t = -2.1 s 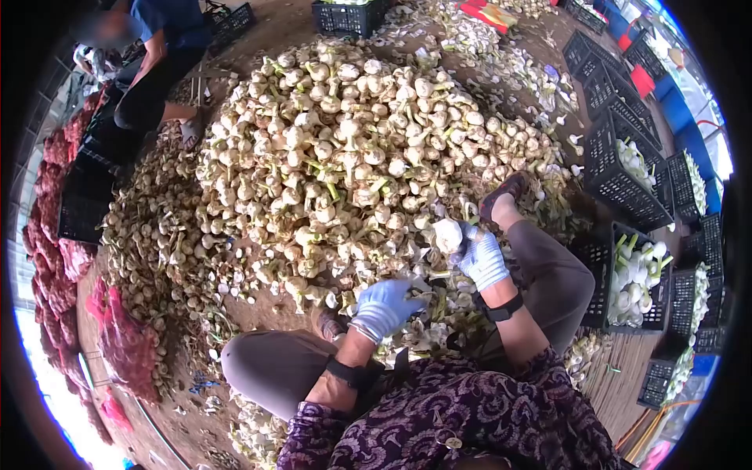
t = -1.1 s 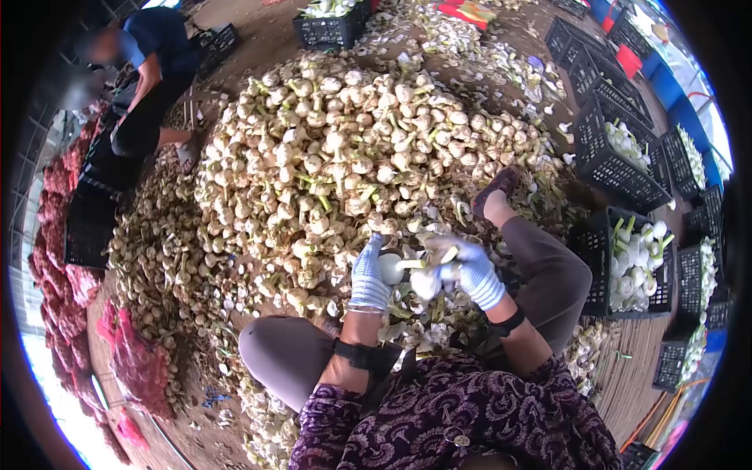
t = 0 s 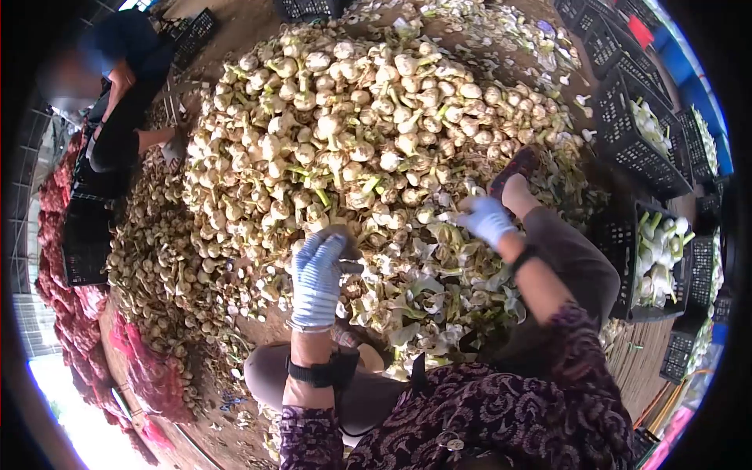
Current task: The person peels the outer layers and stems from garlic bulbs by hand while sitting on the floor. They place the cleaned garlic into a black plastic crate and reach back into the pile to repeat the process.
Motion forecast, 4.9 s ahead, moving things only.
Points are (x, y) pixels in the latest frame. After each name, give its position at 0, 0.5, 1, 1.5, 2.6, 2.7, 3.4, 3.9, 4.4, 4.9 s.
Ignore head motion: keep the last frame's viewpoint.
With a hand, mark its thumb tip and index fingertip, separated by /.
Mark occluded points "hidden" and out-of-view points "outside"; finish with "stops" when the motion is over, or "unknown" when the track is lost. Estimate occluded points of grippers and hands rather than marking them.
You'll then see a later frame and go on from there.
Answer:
garlic bulb: hidden (397, 242) (389, 264) (367, 277) (382, 278) (385, 276) (376, 270) (319, 283) (302, 292) (305, 294)
small knife: hidden hidden (409, 274) hidden hidden hidden hidden (370, 284) hidden hidden
left hand: (335, 237)/(344, 231) (384, 255)/(374, 227) (399, 274)/(388, 249) (347, 274)/(354, 259) (356, 261)/(355, 247) (352, 261)/(343, 246) (364, 276)/(372, 247) (318, 260)/(323, 250) (301, 269)/(300, 261) (302, 272)/(308, 268)
right hand: (461, 218)/(463, 206) (413, 226)/(410, 226) (401, 244)/(396, 226) (396, 270)/(378, 241) (398, 252)/(392, 250) (402, 250)/(399, 249) (414, 240)/(399, 239) (388, 311)/(385, 290) (433, 282)/(435, 270) (428, 288)/(424, 283)

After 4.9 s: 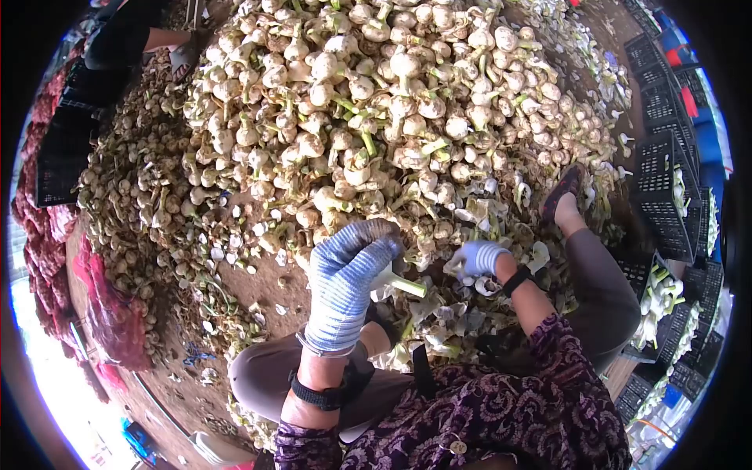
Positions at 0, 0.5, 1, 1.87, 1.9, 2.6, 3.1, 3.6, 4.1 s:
garlic bulb: (383, 277) (408, 283) (416, 291) (433, 306) (434, 308) (436, 315) (448, 305) (453, 314) (453, 317)
garlic bulb: hidden (439, 234) (447, 241) (469, 266) (470, 266) (453, 271) (461, 246) (467, 253) (503, 222)
left hand: (386, 245)/(394, 241) (420, 256)/(416, 240) (486, 282)/(469, 253) (468, 283)/(460, 248) (467, 285)/(460, 251) (454, 278)/(461, 272) (477, 272)/(467, 233) (470, 279)/(476, 281) (496, 287)/(471, 278)
right hand: (459, 275)/(453, 267) (448, 215)/(447, 217) (479, 238)/(472, 232) (492, 266)/(480, 239) (491, 266)/(479, 240) (476, 255)/(473, 246) (508, 247)/(496, 233) (505, 228)/(489, 224) (539, 208)/(511, 204)

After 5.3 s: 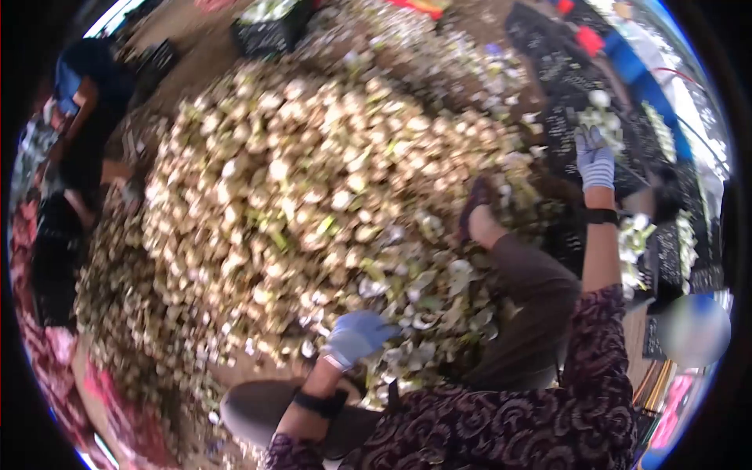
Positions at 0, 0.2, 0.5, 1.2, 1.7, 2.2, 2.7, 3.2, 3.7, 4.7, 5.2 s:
garlic bulb: hidden hidden hidden (379, 317) (378, 316) (353, 305) (368, 310) (358, 318) (357, 302) (356, 305) (350, 322)
small knife: hidden hidden (369, 297) hidden hidden hidden (385, 314) hidden hidden hidden hidden
left hand: (388, 339)/(386, 330) (391, 341)/(399, 327) (371, 333)/(370, 324) (362, 331)/(357, 317) (355, 329)/(350, 316) (373, 325)/(356, 284) (372, 321)/(366, 297) (340, 323)/(357, 298) (374, 322)/(350, 284) (362, 323)/(356, 288) (336, 318)/(360, 304)
right hand: (569, 133)/(565, 128) (428, 214)/(424, 205) (356, 276)/(369, 259) (389, 323)/(394, 313) (382, 330)/(385, 318) (404, 275)/(391, 267) (375, 289)/(372, 285) (384, 311)/(376, 290) (393, 311)/(374, 283) (388, 307)/(383, 282) (401, 315)/(378, 294)

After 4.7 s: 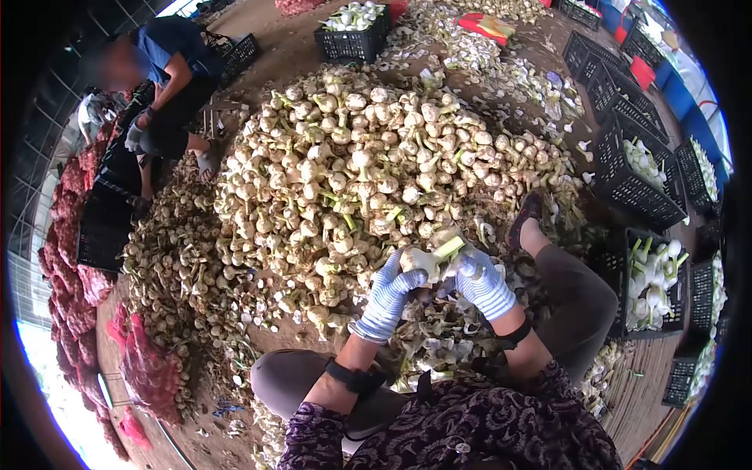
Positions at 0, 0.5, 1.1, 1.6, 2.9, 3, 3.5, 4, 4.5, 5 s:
garlic bulb: (417, 264) (412, 273) (421, 264) (450, 273) (632, 231) hidden hidden hidden hidden hidden
left hand: (423, 271)/(420, 251) (402, 264)/(421, 263) (420, 264)/(422, 253) (410, 265)/(399, 248) (430, 318)/(433, 315) (438, 331)/(442, 329) (415, 323)/(417, 318) (413, 285)/(399, 261) (413, 287)/(410, 268) (393, 271)/(398, 264)
right hand: (444, 271)/(442, 251) (455, 270)/(438, 254) (457, 265)/(458, 237) (443, 272)/(448, 261) (635, 250)/(626, 241) (635, 243)/(628, 229) (405, 277)/(407, 276) (418, 266)/(414, 267) (413, 263)/(405, 259) (421, 276)/(415, 262)

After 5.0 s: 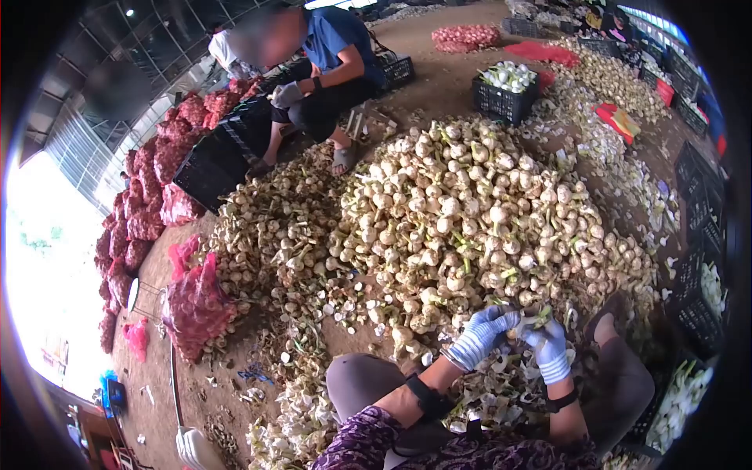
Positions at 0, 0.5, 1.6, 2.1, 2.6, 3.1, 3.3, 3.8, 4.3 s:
garlic bulb: (517, 324) (511, 324) (510, 319) (514, 315) (512, 318) (518, 328) (520, 320) (522, 333) (555, 312)
left hand: (516, 316)/(518, 312) (509, 311)/(519, 321) (509, 309)/(515, 305) (519, 330)/(516, 302) (518, 325)/(514, 311) (522, 321)/(534, 324) (521, 322)/(534, 319) (510, 314)/(512, 302) (514, 352)/(517, 345)
right hand: (527, 329)/(525, 316) (520, 330)/(519, 318) (535, 330)/(542, 309) (530, 328)/(530, 320) (535, 322)/(535, 319) (534, 325)/(537, 320) (556, 325)/(564, 304) (536, 332)/(534, 327) (573, 318)/(567, 306)

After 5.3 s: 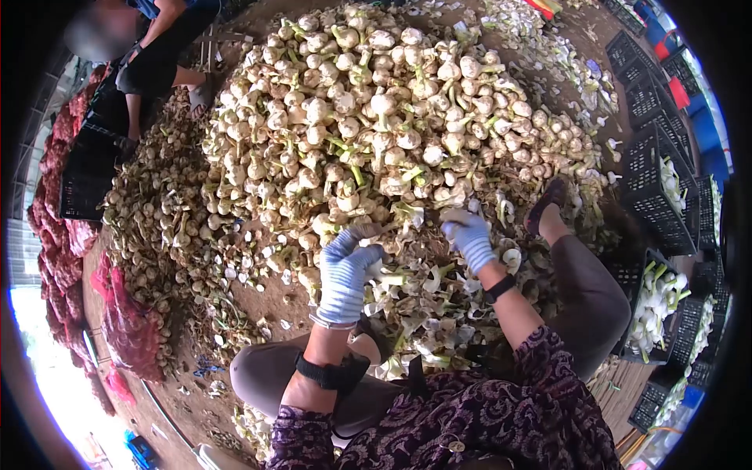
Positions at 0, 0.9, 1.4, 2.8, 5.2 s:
garlic bulb: (372, 268) (386, 285) (414, 302) (428, 313) (421, 334)
garlic bulb: hidden (432, 233) (423, 254) (444, 269) (488, 240)
left hand: (375, 250)/(377, 237) (394, 256)/(396, 247) (436, 272)/(425, 239) (458, 295)/(449, 261) (456, 294)/(455, 282)
right hand: (445, 225)/(442, 220) (433, 223)/(437, 222) (473, 234)/(464, 225) (465, 264)/(461, 240) (509, 238)/(506, 235)

